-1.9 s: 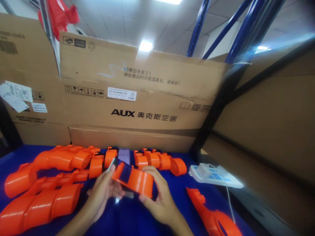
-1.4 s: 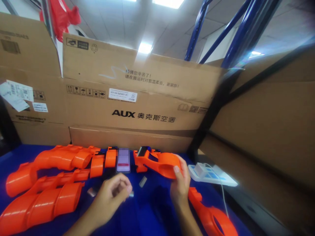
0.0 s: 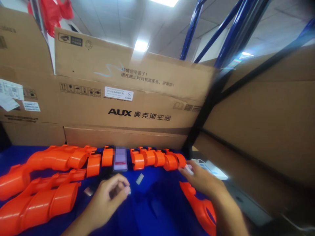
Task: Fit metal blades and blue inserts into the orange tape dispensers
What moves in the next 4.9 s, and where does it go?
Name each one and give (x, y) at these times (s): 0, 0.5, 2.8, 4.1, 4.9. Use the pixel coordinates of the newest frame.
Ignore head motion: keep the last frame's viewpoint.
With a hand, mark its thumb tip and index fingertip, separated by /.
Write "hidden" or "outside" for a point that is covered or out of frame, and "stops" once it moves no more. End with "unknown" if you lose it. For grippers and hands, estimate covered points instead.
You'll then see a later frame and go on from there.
orange tape dispenser: (200, 206) (199, 214) hidden (124, 188) (120, 190)
metal blade: (140, 178) (140, 178) (140, 179) (138, 164) (132, 162)
right hand: (179, 168)/(186, 164) (183, 182)/(185, 173) (140, 177)/(141, 177) (136, 165)/(136, 162) (138, 163)/(139, 162)

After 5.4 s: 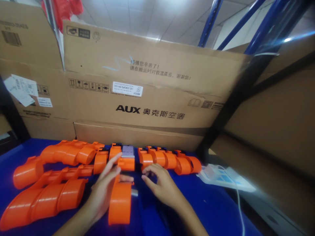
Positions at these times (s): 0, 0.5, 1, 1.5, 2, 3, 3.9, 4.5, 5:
orange tape dispenser: (121, 192) (112, 189) (113, 192) (115, 193) (129, 203) (119, 205) (119, 207) (123, 207) (124, 210)
black plastic strip: hidden hidden hidden (135, 175) (137, 168) (125, 168) (126, 169) (127, 174) (129, 175)
blue plastic insert: hidden hidden hidden hidden hidden (153, 182) (148, 177) (138, 180) (138, 183)
left hand: (123, 166)/(119, 153) (116, 162)/(111, 153) (118, 163)/(114, 154) (119, 163)/(115, 152) (130, 177)/(128, 160) (129, 175)/(125, 165) (130, 175)/(126, 168) (132, 177)/(127, 170) (133, 178)/(128, 171)
right hand: (143, 176)/(143, 176) (132, 190)/(126, 183) (132, 192)/(128, 189) (140, 178)/(136, 174) (144, 175)/(141, 166) (150, 184)/(149, 186) (148, 176)/(152, 178) (139, 182)/(143, 182) (140, 182)/(142, 191)

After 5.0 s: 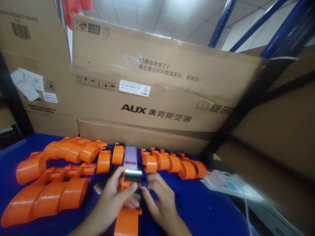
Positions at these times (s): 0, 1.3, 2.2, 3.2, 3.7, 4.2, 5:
orange tape dispenser: (127, 213) (129, 218) hidden (144, 215) (146, 199) (147, 191) (127, 178)
blue plastic insert: (143, 186) (143, 187) hidden (134, 184) (131, 179) (139, 175) (140, 179)
left hand: (137, 181)/(132, 172) (140, 190)/(138, 169) unknown
right hand: (145, 186)/(147, 194) (151, 181)/(141, 170) (145, 177)/(149, 189) (153, 172)/(160, 182) (152, 176)/(148, 168) (153, 182)/(151, 169) (143, 199)/(146, 169)

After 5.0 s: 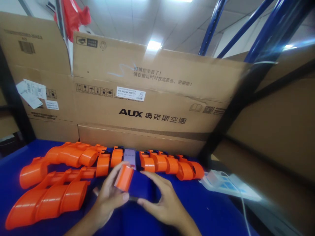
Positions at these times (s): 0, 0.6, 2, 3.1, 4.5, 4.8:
orange tape dispenser: (125, 178) (135, 171) (169, 176) (171, 190) (175, 188) (175, 188)
orange tape dispenser: (91, 156) (91, 156) hidden hidden hidden (88, 144)
black plastic strip: hidden hidden (142, 169) (153, 183) (156, 179) (156, 179)
blue plastic insert: (136, 179) (137, 182) (155, 166) (164, 180) stops
left hand: (128, 190)/(125, 163) (129, 180)/(124, 170) (128, 172)/(135, 174) (129, 178)/(133, 182) unknown
right hand: (140, 199)/(142, 170) (140, 195)/(140, 172) (174, 170)/(176, 160) (175, 181)/(175, 179) (199, 174)/(192, 169) (188, 175)/(183, 171)

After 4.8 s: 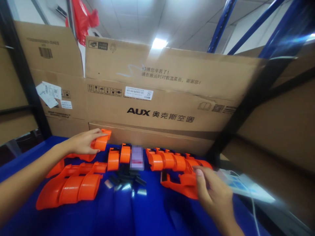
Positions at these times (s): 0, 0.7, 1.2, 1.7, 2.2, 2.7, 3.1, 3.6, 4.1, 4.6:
orange tape dispenser: (100, 141) (150, 173) (131, 173) (127, 171) (127, 172) (138, 187) (137, 185) (135, 183) (135, 187) (135, 189)
left hand: (101, 149)/(109, 135) (144, 170)/(146, 150) (132, 155)/(135, 162) (127, 153)/(132, 162) (127, 154)/(132, 161) (138, 165)/(139, 163) (139, 162)/(138, 166) (137, 159)/(137, 172) (135, 161)/(134, 172) (138, 161)/(140, 164)
right hand: (197, 172)/(192, 168) (158, 147)/(154, 147) (145, 178)/(138, 175) (135, 188)/(132, 189) (141, 178)/(138, 179) (163, 154)/(162, 156) (159, 156)/(161, 156) (157, 157)/(159, 160) (157, 157)/(159, 161) (157, 160)/(162, 164)

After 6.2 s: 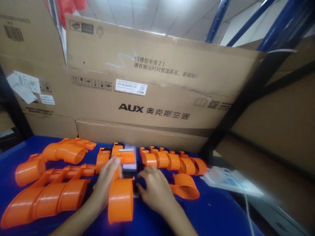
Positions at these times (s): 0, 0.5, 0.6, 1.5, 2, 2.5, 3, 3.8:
orange tape dispenser: (121, 191) (130, 198) (132, 200) (131, 205) (121, 201) (119, 197) (122, 201) (122, 202)
metal blade: (127, 150) (132, 156) (133, 158) hidden hidden hidden hidden hidden
black plastic strip: hidden (149, 159) (146, 159) (133, 169) (127, 162) (124, 160) (128, 163) (128, 162)
left hand: (118, 158)/(120, 162) (129, 163)/(131, 165) (132, 166)/(132, 162) (136, 175)/(135, 161) (129, 166)/(128, 159) (126, 164)/(125, 156) (130, 167)/(128, 160) (129, 166)/(130, 159)
right hand: (140, 181)/(139, 179) (150, 164)/(150, 160) (150, 165)/(149, 156) (141, 176)/(135, 163) (140, 193)/(138, 191) (133, 194)/(129, 187) (135, 193)/(129, 183) (148, 166)/(144, 155)

